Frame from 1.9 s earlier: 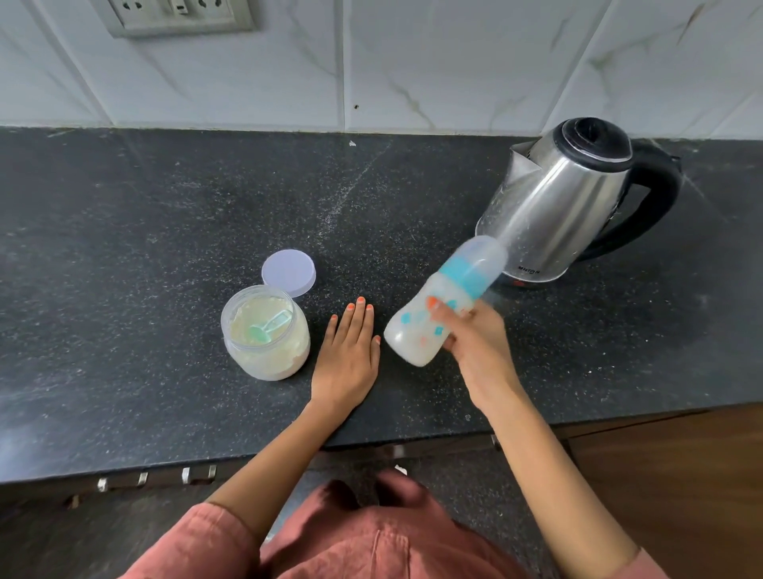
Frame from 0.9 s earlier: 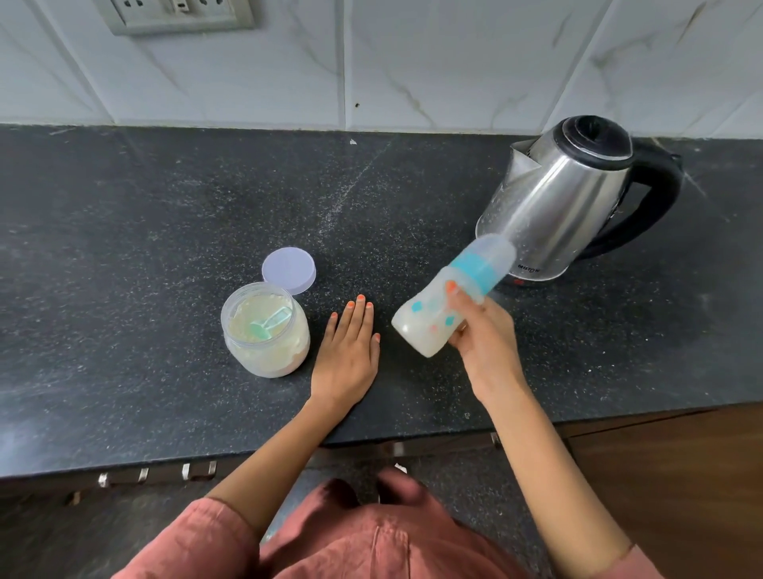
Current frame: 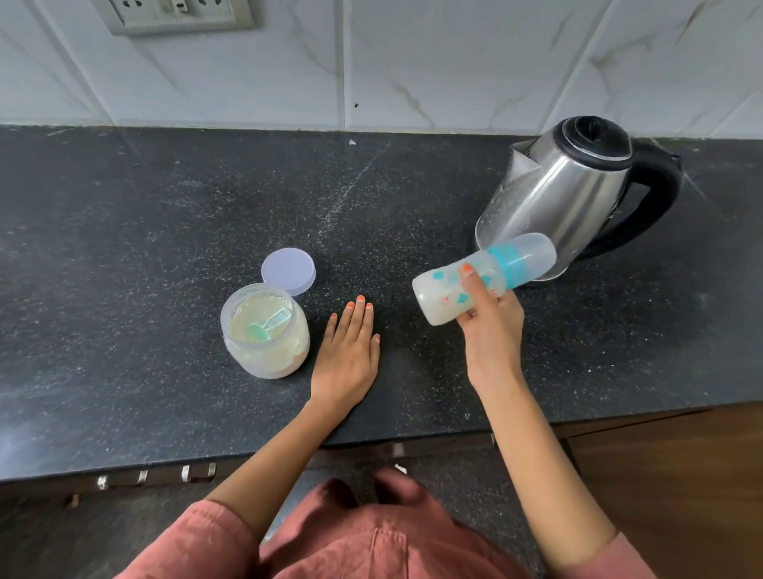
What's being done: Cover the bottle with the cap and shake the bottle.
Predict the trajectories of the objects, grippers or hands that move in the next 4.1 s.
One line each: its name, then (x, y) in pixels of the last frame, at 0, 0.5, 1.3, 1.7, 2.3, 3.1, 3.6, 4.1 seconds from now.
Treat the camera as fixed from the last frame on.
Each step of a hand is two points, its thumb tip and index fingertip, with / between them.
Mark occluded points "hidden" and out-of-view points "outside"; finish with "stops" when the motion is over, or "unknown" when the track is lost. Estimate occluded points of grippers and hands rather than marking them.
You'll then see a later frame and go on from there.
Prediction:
baby bottle with blue collar and clear cap: (483, 278) (432, 304) (439, 304) (430, 307) (444, 303) (438, 309) (435, 308) (478, 304)
right hand: (463, 271)/(473, 257) (413, 302)/(423, 283) (423, 298)/(431, 281) (413, 304)/(419, 288) (433, 295)/(439, 284) (431, 294)/(435, 290) (446, 280)/(431, 285) (475, 280)/(422, 281)

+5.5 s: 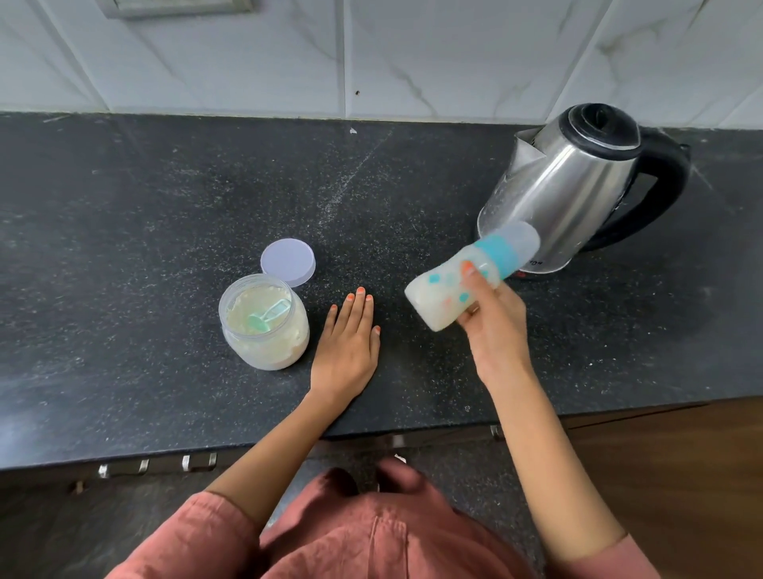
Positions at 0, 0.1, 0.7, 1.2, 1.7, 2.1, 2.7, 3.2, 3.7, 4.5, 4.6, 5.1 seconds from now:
baby bottle with blue collar and clear cap: (471, 276) (478, 271) (448, 294) (504, 268) (446, 300) (436, 303) (485, 278) (441, 303) (457, 294) (480, 276) (479, 275) (436, 309)
right hand: (462, 265)/(466, 253) (466, 261)/(471, 251) (437, 294)/(441, 277) (480, 264)/(492, 244) (427, 303)/(439, 276) (417, 310)/(424, 281) (471, 264)/(474, 254) (428, 299)/(429, 279) (452, 287)/(447, 267) (464, 272)/(477, 253) (457, 273)/(472, 253) (420, 311)/(430, 291)

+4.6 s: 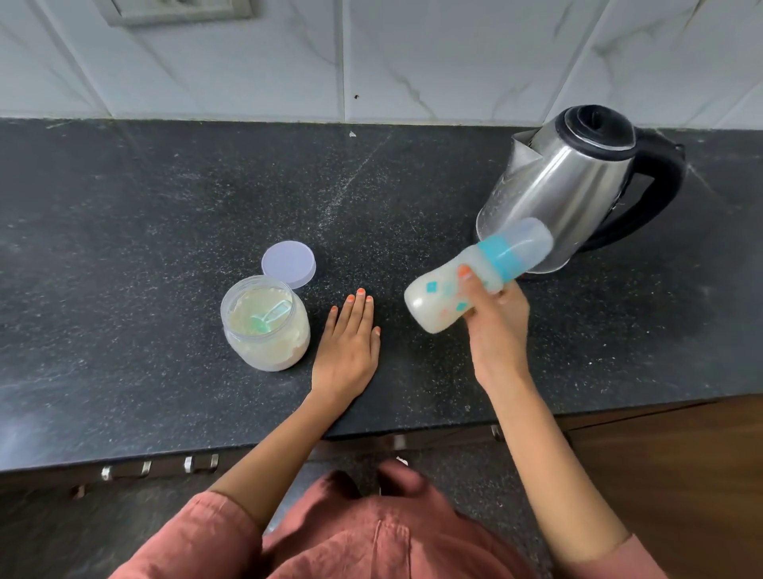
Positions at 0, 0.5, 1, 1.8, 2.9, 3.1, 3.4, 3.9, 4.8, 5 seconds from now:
baby bottle with blue collar and clear cap: (477, 275) (435, 309) (467, 284) (487, 266) (484, 274) (437, 306) (454, 290) (441, 293) (480, 268) (423, 313)
right hand: (455, 273)/(471, 253) (419, 310)/(429, 291) (450, 280)/(464, 260) (467, 257)/(486, 244) (476, 266)/(483, 250) (420, 307)/(433, 286) (438, 288)/(451, 267) (426, 295)/(437, 271) (467, 260)/(479, 243) (408, 315)/(418, 291)

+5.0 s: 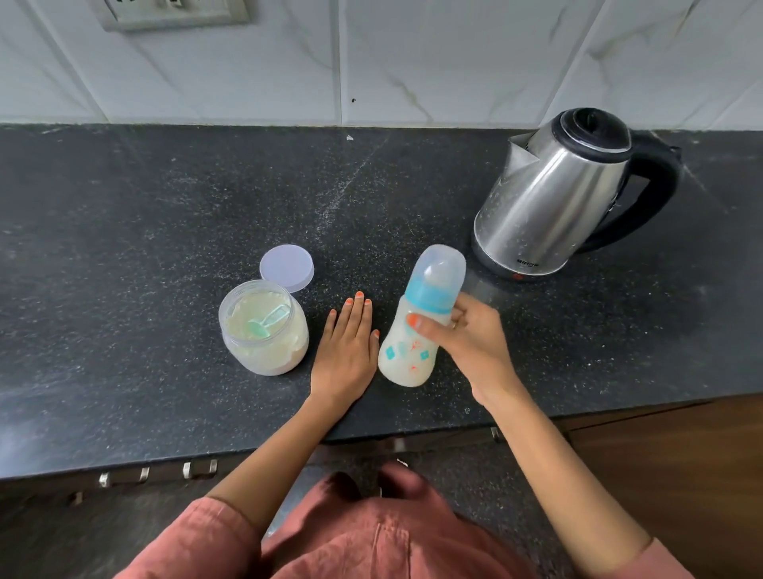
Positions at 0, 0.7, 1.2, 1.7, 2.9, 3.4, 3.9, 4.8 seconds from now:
baby bottle with blue collar and clear cap: (422, 316) (436, 299) (442, 298) (486, 270) (453, 295) (426, 307) (435, 290) (425, 211)
right hand: (407, 318)/(417, 294) (419, 301)/(430, 276) (435, 289)/(441, 274) (480, 260)/(484, 245) (445, 284)/(452, 268) (418, 302)/(425, 284) (423, 292)/(435, 270) (414, 226)/(425, 196)

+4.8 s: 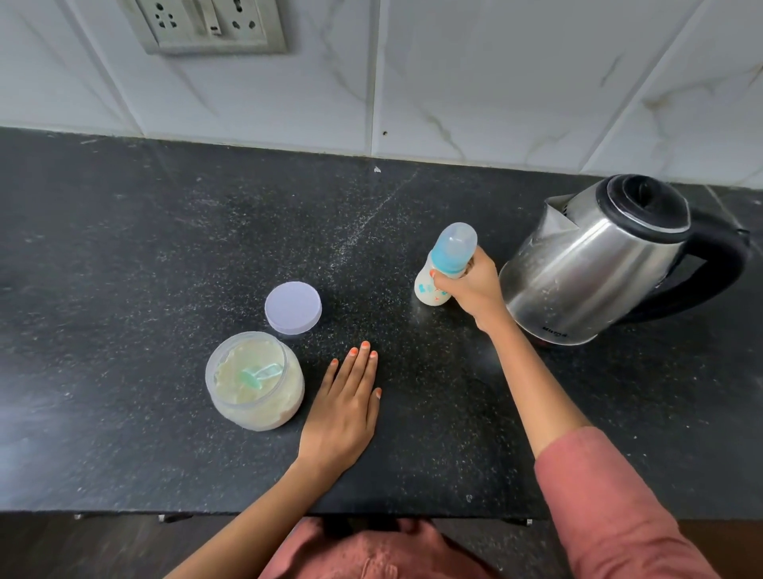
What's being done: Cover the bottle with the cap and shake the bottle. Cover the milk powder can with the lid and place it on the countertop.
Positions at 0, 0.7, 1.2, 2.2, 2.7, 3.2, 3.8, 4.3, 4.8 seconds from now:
clear milk powder jar: (255, 382) (255, 382) (255, 382) (260, 377) (264, 375) (252, 389) (242, 395) (251, 394) (252, 395)
round lavender lid: (293, 307) (293, 307) (293, 307) (288, 306) (287, 289) (251, 350) (239, 369) stops
left hand: (375, 382)/(369, 358) (373, 388)/(368, 358) (377, 385)/(371, 346) (274, 421)/(231, 327) (278, 413)/(251, 337) (268, 417)/(237, 339) (267, 414)/(244, 341) (270, 418)/(236, 347) (269, 418)/(241, 347)
right hand: (431, 278)/(447, 246) (433, 286)/(452, 250) (424, 335)/(426, 312) (273, 331)/(288, 272) (275, 315)/(282, 261) (232, 393)/(225, 316) (216, 410)/(226, 331) (263, 400)/(193, 376) (202, 414)/(229, 326)

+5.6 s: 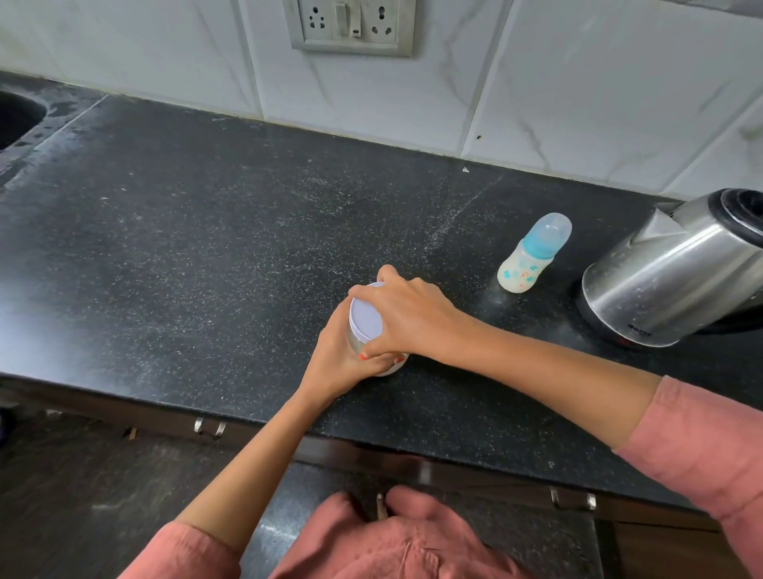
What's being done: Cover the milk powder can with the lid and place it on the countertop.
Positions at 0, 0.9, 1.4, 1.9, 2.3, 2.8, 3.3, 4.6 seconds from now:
clear milk powder jar: (378, 339) (381, 339) (381, 340) (380, 340) (378, 340) (384, 339) (385, 329) (417, 234)
round lavender lid: (380, 314) (382, 316) (381, 316) (382, 317) (382, 316) (387, 314) (386, 303) (423, 209)
left hand: (402, 355)/(379, 299) (405, 356)/(378, 295) (403, 357)/(381, 301) (404, 358)/(379, 300) (402, 352)/(385, 309) (401, 370)/(374, 290) (393, 362)/(370, 293) (419, 255)/(406, 204)
right hand: (361, 350)/(353, 290) (396, 355)/(340, 312) (389, 353)/(351, 304) (387, 355)/(341, 300) (366, 336)/(362, 292) (396, 368)/(412, 284) (378, 362)/(401, 293) (417, 254)/(437, 216)

